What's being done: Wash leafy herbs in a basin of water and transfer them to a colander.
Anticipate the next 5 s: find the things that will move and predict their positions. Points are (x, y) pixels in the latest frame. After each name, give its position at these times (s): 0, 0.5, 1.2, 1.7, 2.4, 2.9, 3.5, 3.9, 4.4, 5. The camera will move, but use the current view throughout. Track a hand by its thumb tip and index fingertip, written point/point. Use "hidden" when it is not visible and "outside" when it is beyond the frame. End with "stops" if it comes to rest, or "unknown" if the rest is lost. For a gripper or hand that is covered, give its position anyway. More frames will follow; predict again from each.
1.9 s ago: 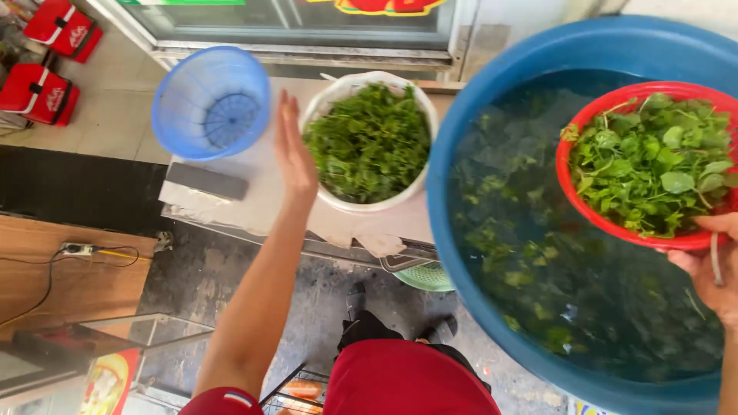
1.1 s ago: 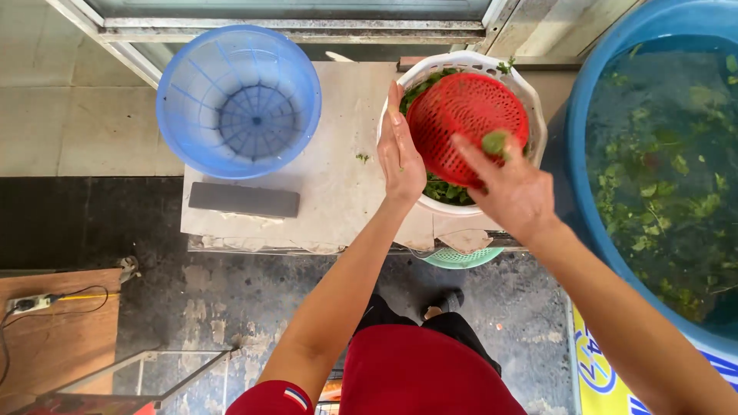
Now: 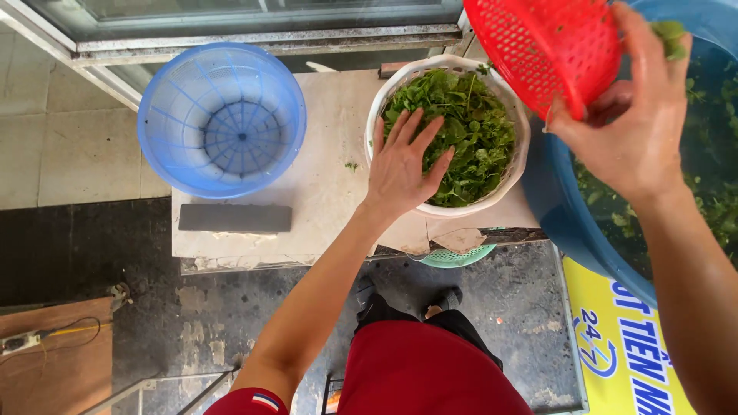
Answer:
small red plastic colander: (544, 48) outside (673, 82) outside outside (684, 257) (636, 208) (668, 173) (680, 129) (637, 104)
small clump of leafy green herbs: hidden hidden hidden hidden (637, 218) (637, 218) (644, 197) (671, 156) (676, 128) (644, 105)
left hand: (448, 153)/(439, 117) (685, 72)/(639, 36) (631, 85)/(616, 97) outside (604, 160)/(582, 141) (613, 169)/(583, 165) (618, 143)/(599, 135) (597, 165)/(586, 144) (644, 83)/(640, 72) (626, 57)/(606, 72)
right hand: (552, 115)/(614, 16) outside outside outside outside (716, 277)/(723, 242) (668, 238)/(652, 228) (691, 196)/(673, 192) (698, 161)/(729, 121) (673, 132)/(652, 116)

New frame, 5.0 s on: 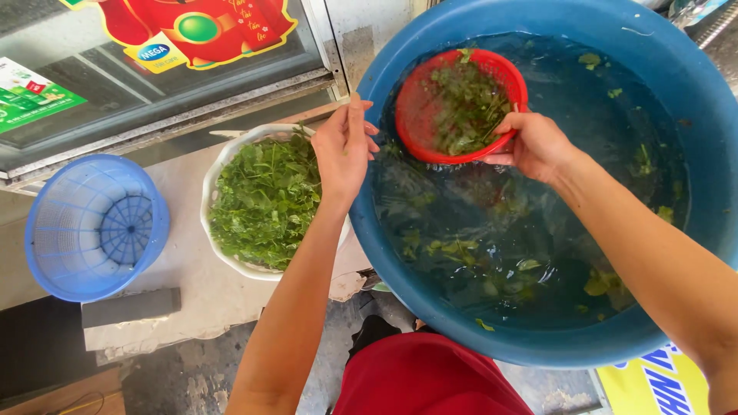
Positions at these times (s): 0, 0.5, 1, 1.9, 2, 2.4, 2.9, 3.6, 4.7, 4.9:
small red plastic colander: (461, 106) (616, 98) (615, 138) (538, 246) (519, 242) (460, 191) (512, 114) (587, 84) (509, 66) (541, 67)
small clump of leafy green herbs: (467, 106) (630, 92) (622, 153) (541, 241) (524, 237) (463, 187) (516, 115) (590, 85) (505, 70) (535, 74)
left hand: (356, 99)/(371, 107) (402, 112)/(398, 113) (402, 114)/(395, 116) (443, 227)/(444, 225) (442, 214)/(451, 209) (432, 102)/(440, 103) (444, 125)/(439, 105) (408, 168)/(397, 174) (444, 178)/(426, 177) (449, 176)/(428, 174)
right hand: (500, 126)/(486, 111) (690, 98)/(673, 86) (662, 151)/(622, 101) (571, 266)/(573, 215) (546, 259)/(551, 217) (488, 209)/(479, 209) (543, 130)/(527, 128) (595, 102)/(626, 85) (549, 86)/(536, 79) (594, 87)/(574, 78)

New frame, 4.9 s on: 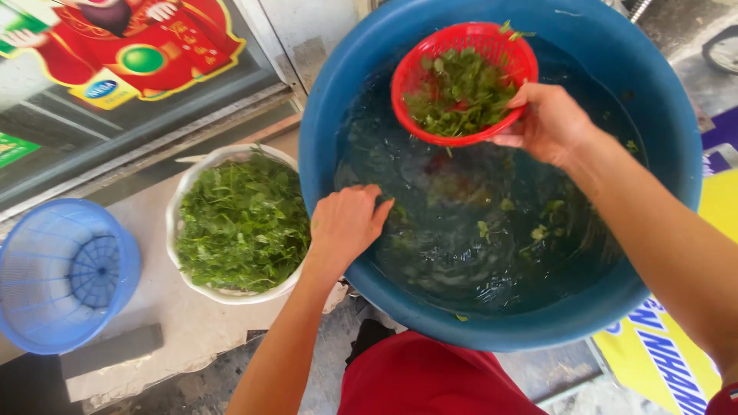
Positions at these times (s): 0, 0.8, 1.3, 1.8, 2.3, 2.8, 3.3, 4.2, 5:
small red plastic colander: (464, 84) (572, 175) (513, 232) (458, 168) (451, 93) (483, 66) (610, 107) (512, 101) (403, 113)
small clump of leafy green herbs: (459, 92) (584, 179) (515, 231) (454, 167) (450, 96) (479, 79) (607, 104) (504, 113) (406, 114)
left hand: (390, 205)/(372, 205) (385, 222)/(375, 203) (385, 214)/(370, 215) (386, 205)/(372, 213) (382, 206)/(373, 211) (379, 214)/(370, 220) (387, 219)/(371, 224) (384, 230)/(377, 229) (303, 177)/(332, 182)
right hand: (515, 98)/(497, 90) (616, 185)/(594, 125) (559, 234)/(548, 203) (490, 177)/(480, 178) (480, 109)/(469, 109) (525, 95)/(505, 85) (675, 120)/(665, 76) (557, 128)/(534, 110) (440, 129)/(439, 71)

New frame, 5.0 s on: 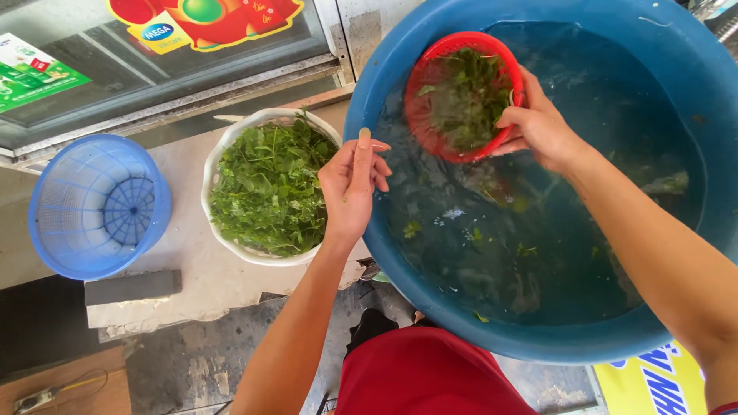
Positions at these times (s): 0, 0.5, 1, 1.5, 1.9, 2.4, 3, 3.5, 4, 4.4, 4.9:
small red plastic colander: (465, 97) (492, 89) (544, 113) (457, 175) (448, 170) (571, 105) (628, 128) (644, 144) (580, 222) (522, 241) (578, 160)
small clump of leafy green herbs: (468, 98) (489, 95) (547, 112) (462, 171) (446, 170) (561, 110) (632, 125) (627, 145) (574, 230) (523, 238) (569, 161)
left hand: (364, 138)/(387, 150) (364, 136)/(387, 147) (407, 149)/(405, 156) (362, 129)/(393, 132) (341, 134)/(373, 114) (379, 133)/(396, 125) (408, 147)/(409, 139) (419, 147)/(417, 145) (425, 149)/(424, 150) (426, 141)/(432, 146) (404, 137)/(418, 144)
right hand: (501, 119)/(512, 60) (541, 115)/(530, 74) (588, 148)/(611, 65) (498, 197)/(498, 133) (499, 188)/(487, 152) (632, 139)/(604, 89) (662, 163)/(701, 95) (701, 172)/(672, 136) (637, 263)/(622, 187) (583, 266)/(563, 235) (633, 199)/(607, 177)

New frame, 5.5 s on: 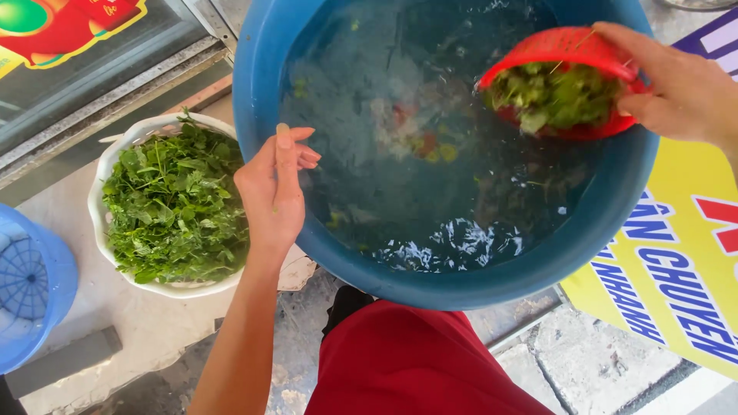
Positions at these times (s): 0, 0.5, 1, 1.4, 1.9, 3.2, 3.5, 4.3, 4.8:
small red plastic colander: (562, 83) (499, 183) (523, 47) outside (398, 14) (462, 58) (394, 125) (416, 78) (505, 73)
small clump of leafy green herbs: (553, 95) (496, 183) (509, 55) outside (400, 17) (463, 51) (386, 120) (406, 83) (486, 85)
left hand: (284, 131)/(310, 134) (282, 124)/(309, 127) (285, 128)/(309, 129) (287, 131)/(310, 132) (288, 128)/(311, 130) (267, 128)/(306, 124) (263, 127)/(302, 121) (269, 122)/(308, 119) (273, 126)/(312, 126)
right hand: (629, 103)/(608, 26) (557, 171)/(529, 142) (581, 78)/(555, 45) (526, 7)/outside (434, 45)/outside (508, 68)/(506, 16) (451, 137)/(424, 66) (466, 103)/(451, 98) (549, 100)/(538, 75)

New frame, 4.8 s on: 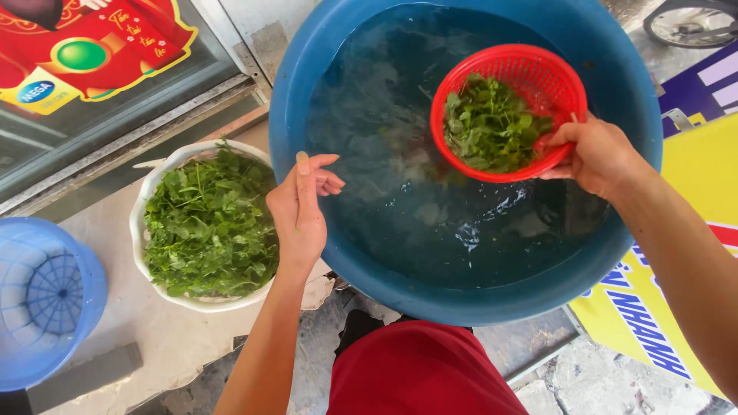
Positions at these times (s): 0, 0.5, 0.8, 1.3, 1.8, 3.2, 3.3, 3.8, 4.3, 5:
small red plastic colander: (509, 113) (481, 119) (519, 123) (539, 88) (539, 15) (513, 67) (515, 63) (492, 55) (204, 192) (173, 146)
small clump of leafy green herbs: (491, 123) (469, 122) (500, 132) (511, 98) (521, 6) (497, 77) (498, 73) (465, 71) (227, 247) (212, 213)
left hand: (301, 160)/(334, 160) (299, 160)/(334, 161) (302, 164)/(334, 164) (285, 168)/(321, 165) (270, 191)/(306, 176) (485, 61)/(458, 57) (481, 30)/(461, 33) (377, 154)/(369, 118) (151, 236)/(151, 206) (174, 211)/(149, 188)
right hand: (550, 138)/(539, 115) (520, 145)/(511, 131) (562, 148)/(548, 131) (595, 114)/(560, 87) (569, 71)/(529, 46) (559, 95)/(546, 52) (563, 95)/(551, 54) (524, 99)/(508, 84) (269, 218)/(192, 193) (238, 174)/(179, 102)

